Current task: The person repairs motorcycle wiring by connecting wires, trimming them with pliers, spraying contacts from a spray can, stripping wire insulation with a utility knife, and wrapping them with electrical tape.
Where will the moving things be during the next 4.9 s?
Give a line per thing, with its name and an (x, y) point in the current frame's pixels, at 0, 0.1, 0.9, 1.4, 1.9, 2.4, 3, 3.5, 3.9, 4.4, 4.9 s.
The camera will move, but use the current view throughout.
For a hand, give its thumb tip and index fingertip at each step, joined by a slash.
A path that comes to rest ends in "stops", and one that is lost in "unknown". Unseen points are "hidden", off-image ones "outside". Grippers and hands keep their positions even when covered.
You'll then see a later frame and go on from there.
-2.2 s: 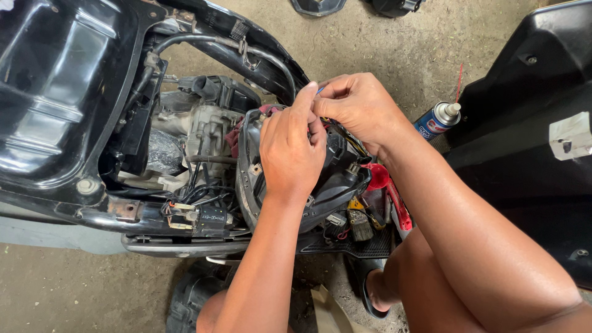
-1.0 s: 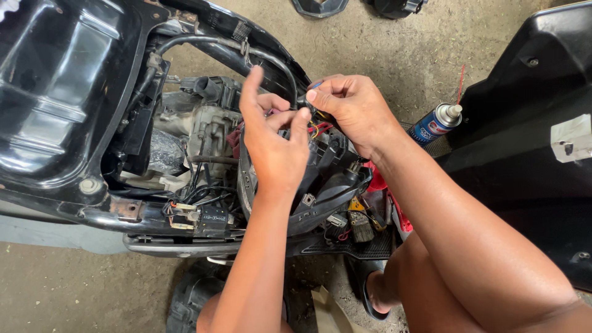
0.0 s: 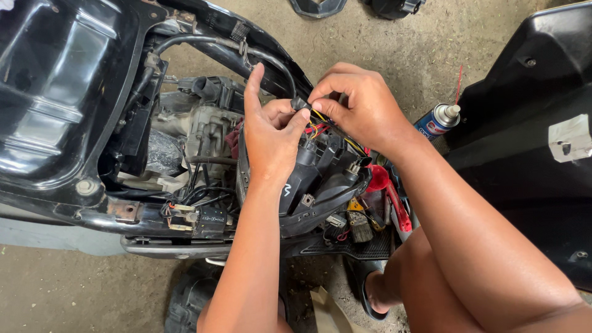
left hand: (306, 114)/(257, 69) (305, 113)/(256, 68) (301, 120)/(264, 66) (307, 109)/(276, 71) (313, 107)/(273, 66) (308, 105)/(275, 65) (314, 112)/(277, 61) (305, 115)/(298, 61) (302, 112)/(301, 69) (308, 109)/(309, 74) (319, 118)/(282, 68)
right hand: (315, 105)/(314, 98) (315, 110)/(314, 101) (316, 102)/(315, 103) (315, 103)/(315, 107) (314, 110)/(323, 117) (318, 117)/(321, 118) (318, 112)/(335, 106) (326, 109)/(317, 102) (339, 109)/(318, 103) (315, 104)/(313, 104) (311, 110)/(311, 110)

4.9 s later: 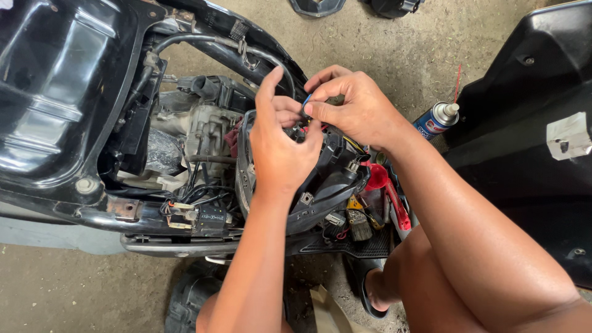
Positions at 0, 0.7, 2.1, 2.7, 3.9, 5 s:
left hand: (317, 120)/(279, 71) (304, 101)/(305, 93) (307, 115)/(303, 115) (299, 107)/(297, 107) (305, 112)/(303, 111) (305, 114)/(293, 118)
right hand: (309, 112)/(309, 113) (307, 115)/(303, 111) (312, 102)/(312, 100) (306, 105)/(306, 101) (318, 108)/(318, 100) (316, 102)/(313, 96)

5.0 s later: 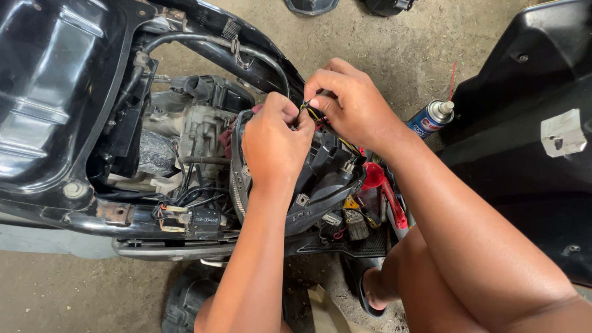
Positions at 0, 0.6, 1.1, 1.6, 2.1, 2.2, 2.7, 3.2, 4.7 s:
left hand: (303, 113)/(290, 117) (294, 112)/(286, 119) (304, 119)/(279, 99) (298, 121)/(288, 92) (300, 113)/(285, 82) (298, 113)/(283, 80) (289, 108)/(267, 78) (300, 111)/(275, 77) (302, 115)/(276, 67)
right hand: (314, 101)/(311, 95) (328, 104)/(310, 99) (307, 100)/(305, 102) (306, 102)/(302, 105) (308, 105)/(304, 105) (308, 103)/(305, 101) (306, 104)/(299, 106) (305, 100)/(305, 98) (305, 100)/(303, 97)

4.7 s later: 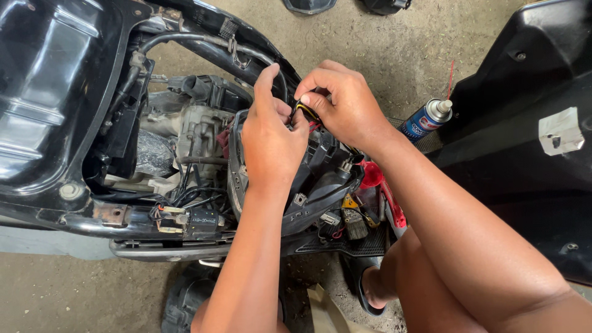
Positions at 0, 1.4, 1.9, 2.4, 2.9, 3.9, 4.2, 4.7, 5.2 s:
left hand: (299, 113)/(273, 65) (304, 106)/(281, 73) (303, 112)/(282, 74) (291, 103)/(271, 76) (295, 104)/(295, 107) (297, 108)/(291, 107) (291, 107)/(286, 114) (293, 110)/(290, 108) (298, 104)/(291, 110)

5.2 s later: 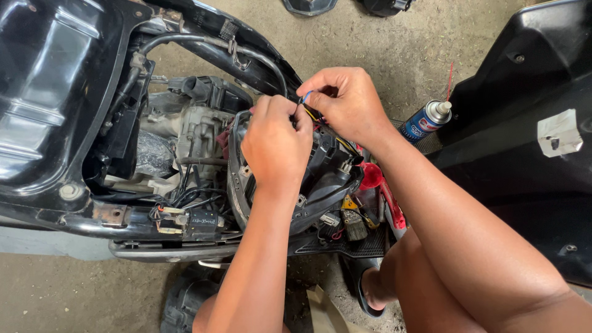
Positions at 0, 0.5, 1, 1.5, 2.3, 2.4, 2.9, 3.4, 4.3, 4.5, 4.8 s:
left hand: (298, 106)/(291, 111) (298, 103)/(294, 106) (294, 114)/(294, 113) (283, 111)/(288, 109) (292, 115)/(288, 116) (291, 116)/(288, 116) (292, 120)/(286, 100) (292, 120)/(289, 96) (307, 128)/(304, 115) stops
right hand: (308, 97)/(301, 93) (305, 100)/(301, 96) (306, 100)/(302, 95) (307, 99)/(301, 94) (308, 98)/(301, 94) (307, 98)/(301, 93) (313, 102)/(305, 87) (312, 130)/(308, 113) (319, 126)/(316, 126) (316, 124)/(316, 126) (315, 122)/(314, 126)

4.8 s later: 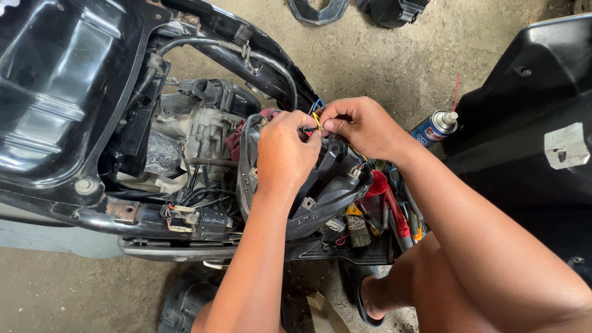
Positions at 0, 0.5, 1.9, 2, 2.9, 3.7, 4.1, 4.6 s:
bundle of colored wires: (316, 121) (317, 120) (333, 125) (335, 125) (335, 124) (335, 126) stops
orange-handled pliers: (417, 224) (417, 224) (417, 224) (417, 224) (417, 224) (420, 224) (430, 199) (467, 164)
right hand: (323, 126)/(322, 130) (323, 129)/(323, 123) (400, 142)/(404, 146) (400, 164)/(410, 168) (398, 165)/(407, 160) (405, 212)/(422, 219) (416, 188)/(423, 197) (462, 145)/(472, 158)

